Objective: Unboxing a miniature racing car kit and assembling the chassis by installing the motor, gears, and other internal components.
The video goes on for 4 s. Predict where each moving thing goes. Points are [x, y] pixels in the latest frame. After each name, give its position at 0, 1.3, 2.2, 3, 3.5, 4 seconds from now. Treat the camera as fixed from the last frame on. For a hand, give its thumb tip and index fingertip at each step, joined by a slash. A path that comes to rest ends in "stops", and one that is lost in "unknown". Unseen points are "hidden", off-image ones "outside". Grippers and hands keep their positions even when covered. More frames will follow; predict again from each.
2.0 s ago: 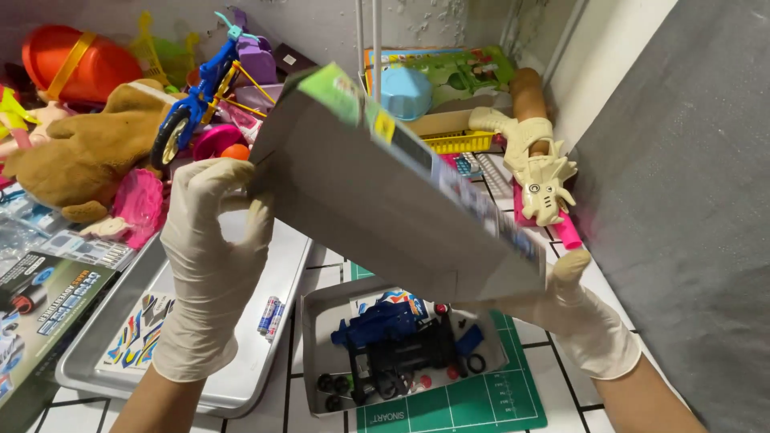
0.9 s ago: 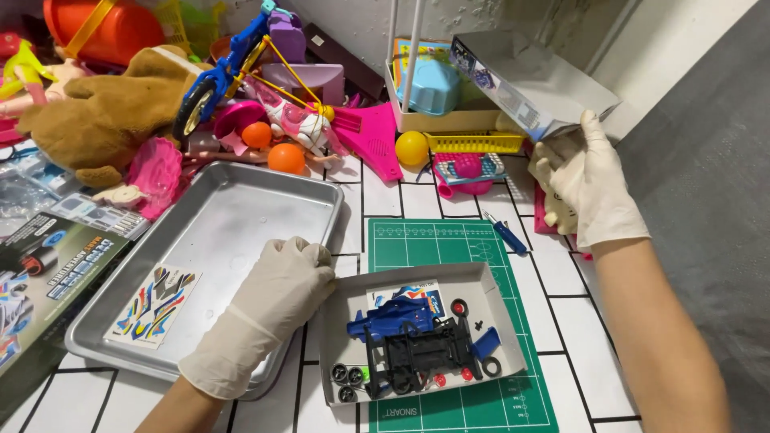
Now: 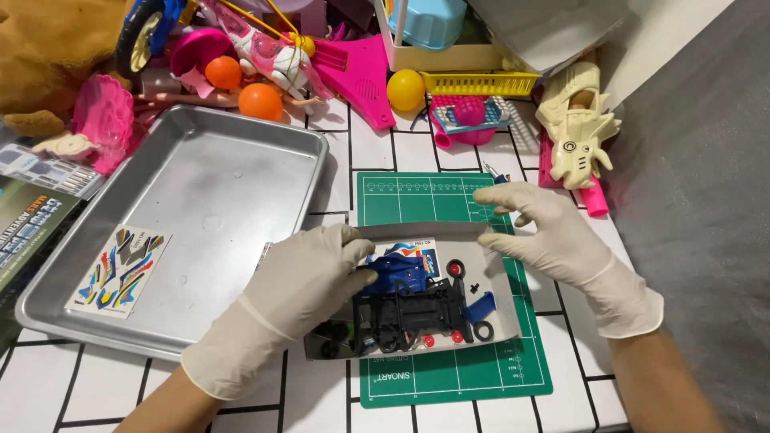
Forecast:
white cardboard box base: [415, 292] [433, 270] [123, 174] [134, 167] [89, 153] [262, 163]
black car chassis: [411, 315] [411, 315] [141, 204] [279, 205] stops
blue car body shell: [395, 274] [395, 274] [94, 166] [245, 280] stops
white-backed car sticker sheet: [411, 256] [411, 256] [144, 124] [230, 200] stops
blue rear spoiler: [480, 308] [480, 308] [233, 161] [271, 173] stops
left hand: [363, 266]/[360, 255] [325, 214]/[302, 171] [36, 221]/[15, 166] [42, 258]/[25, 193] [24, 236]/outside [122, 178]/[97, 115]
right hand: [481, 240]/[476, 191] [494, 195]/[485, 192] [224, 72]/[203, 65] [265, 112]/[230, 78] [249, 100]/[224, 70] [387, 93]/[381, 35]

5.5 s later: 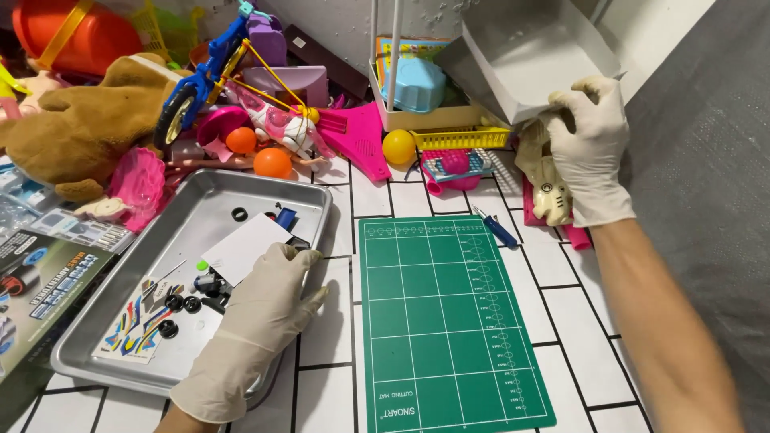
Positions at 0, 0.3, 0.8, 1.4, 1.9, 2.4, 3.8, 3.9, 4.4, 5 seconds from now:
white cardboard box base: [539, 54] [516, 57] [510, 81] stops
black car chassis: [283, 249] [283, 249] [283, 249] [283, 249] [283, 249] [283, 249] [232, 247] [229, 245] [371, 290] [404, 303]
white-backed car sticker sheet: [244, 247] [244, 247] [244, 247] [253, 261] [253, 260] [234, 261] hidden hidden [188, 269] [188, 269]
small blue screwdriver: [497, 229] [497, 229] [497, 229] [507, 213] [508, 226] stops
left hand: [328, 290]/[316, 262] [314, 295]/[306, 263] [308, 296]/[299, 283] [248, 256]/[235, 242] [219, 289]/[215, 258] [205, 242]/[221, 245] [227, 257]/[235, 225] [219, 244]/[241, 215] [354, 286]/[384, 256] [363, 319]/[388, 286]
right hand: [561, 112]/[557, 98] [533, 106]/[526, 81] [502, 227]/[503, 210] [512, 227]/[512, 215] [516, 228]/[522, 220] [523, 213]/[523, 205] [519, 208]/[513, 202] [515, 210]/[509, 200] [441, 316]/[430, 268] [429, 310]/[428, 298]

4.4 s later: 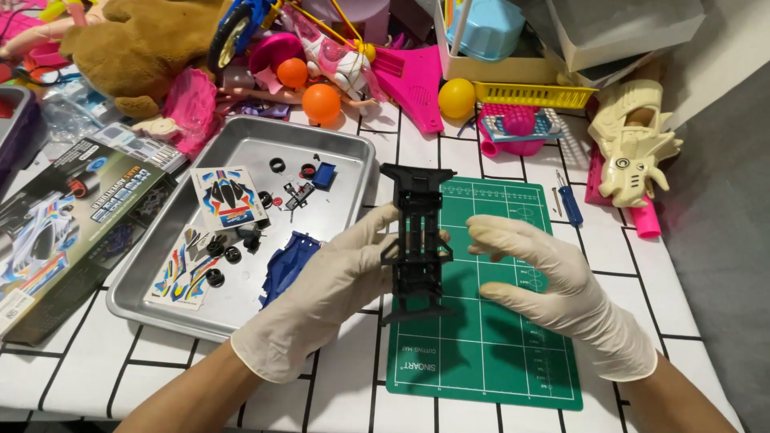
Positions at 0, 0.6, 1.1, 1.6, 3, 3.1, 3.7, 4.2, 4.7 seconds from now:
black car chassis: [416, 247] [445, 266] [458, 264] [461, 267] [453, 270] stops
white-backed car sticker sheet: [229, 197] [229, 197] [234, 197] [237, 197] [203, 175] stops
small silver and blue motor: [249, 237] [249, 237] [249, 237] [249, 237] [249, 237] [249, 237] hidden hidden [290, 215]
left hand: [400, 239]/[432, 213] [400, 276]/[429, 246] [273, 184]/[277, 174] [261, 221]/[246, 176] [184, 162]/[226, 129] [191, 161]/[225, 137] [228, 243]/[253, 218] [239, 227]/[262, 208] [293, 230]/[298, 211]
right hand: [484, 287]/[480, 234] [470, 278]/[472, 266] [482, 280]/[480, 272] [485, 282]/[482, 272] [482, 286]/[476, 279] [482, 287]/[476, 278] stops

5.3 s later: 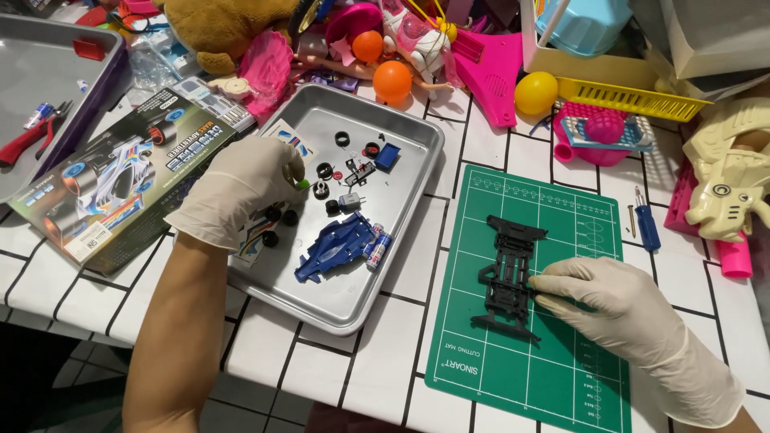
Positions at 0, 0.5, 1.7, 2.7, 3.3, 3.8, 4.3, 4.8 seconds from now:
black car chassis: [510, 279] [510, 279] [545, 274] stops
small silver and blue motor: [350, 202] [350, 202] [350, 202] [349, 190] [586, 266] [554, 283] [535, 290] [534, 294]
tiny white pinion gear: hidden hidden hidden [566, 278] [612, 276] [571, 294] [551, 301] [547, 302]
left hand: [299, 200]/[300, 185] [321, 174]/[326, 166] [488, 367]/[493, 344] [365, 209]/[376, 183] [591, 291]/[591, 260] [545, 288]/[553, 267] [528, 296]/[533, 275] [526, 299]/[531, 279]
right hand: [540, 298]/[534, 284] [540, 297]/[533, 284] [495, 345]/[490, 339] [558, 277]/[564, 268] [588, 280]/[608, 267] [568, 303]/[570, 285] [550, 308]/[550, 292] [547, 313]/[544, 292]

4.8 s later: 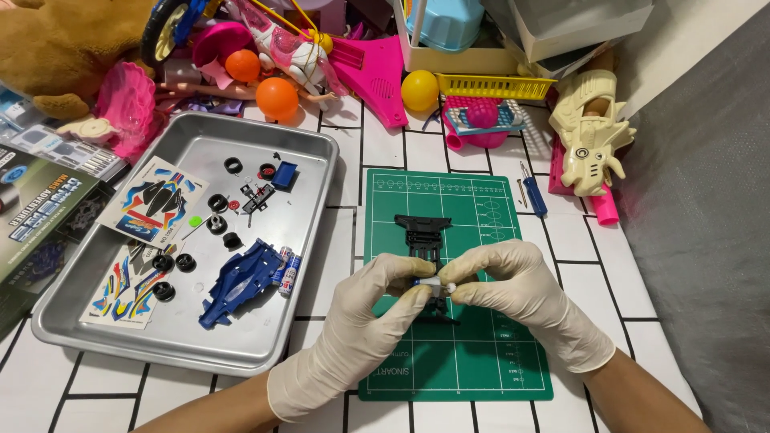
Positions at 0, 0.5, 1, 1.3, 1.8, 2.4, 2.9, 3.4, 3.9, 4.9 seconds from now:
small silver and blue motor: [430, 285] [367, 265] [385, 249] [407, 257] [410, 276] [412, 279] [419, 295] [416, 302] [413, 300] [422, 304]
tiny white pinion gear: [451, 287] [451, 277] [455, 262] [444, 264] [433, 276] [434, 284] [441, 307] [438, 315] [435, 312] [439, 307]
left hand: [425, 291]/[427, 271] [365, 260]/[372, 260] [391, 249]/[394, 238] [411, 268]/[411, 248] [416, 286]/[419, 263] [416, 290]/[421, 269] [423, 304]/[430, 286] [425, 310]/[424, 296] stops
right hand: [453, 297]/[447, 278] [451, 285]/[448, 270] [450, 272]/[448, 256] [442, 273]/[438, 258] [434, 285]/[427, 268] [433, 293]/[431, 276] [439, 317]/[439, 301] [435, 326]/[436, 308] [432, 324]/[436, 304] [439, 320]/[445, 296]

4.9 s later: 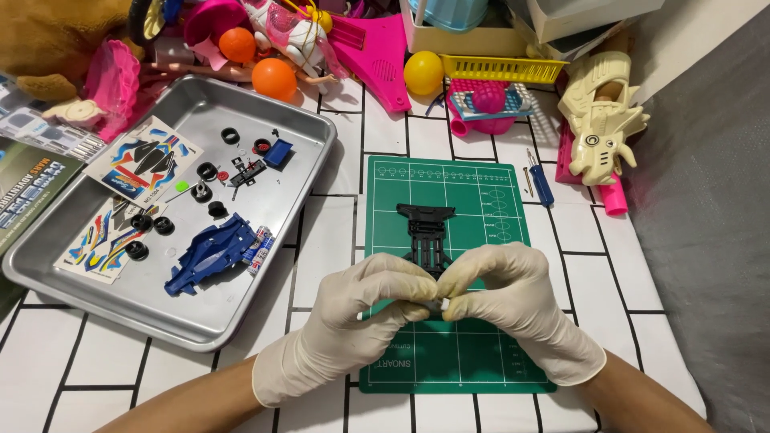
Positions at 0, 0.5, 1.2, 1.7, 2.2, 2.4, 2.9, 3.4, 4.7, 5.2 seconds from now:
small silver and blue motor: [431, 306] [431, 309] [425, 306] [430, 301] [422, 296] [422, 298] [434, 305] [439, 294] [444, 292] [438, 295]
left hand: [425, 309]/[430, 297] [429, 316]/[435, 294] [430, 310]/[423, 301] [428, 303]/[429, 286] [417, 298]/[427, 278] [414, 303]/[425, 282] [424, 307]/[436, 260] [428, 305]/[440, 258] [439, 314]/[433, 275] [435, 301]/[432, 284]
right hand: [445, 318]/[451, 293] [450, 319]/[456, 298] [432, 313]/[448, 298] [436, 314]/[453, 297] [451, 318]/[461, 281] [440, 325]/[454, 285] [432, 311]/[441, 285] [440, 307]/[444, 275] [452, 278]/[453, 290] [443, 287]/[451, 294]

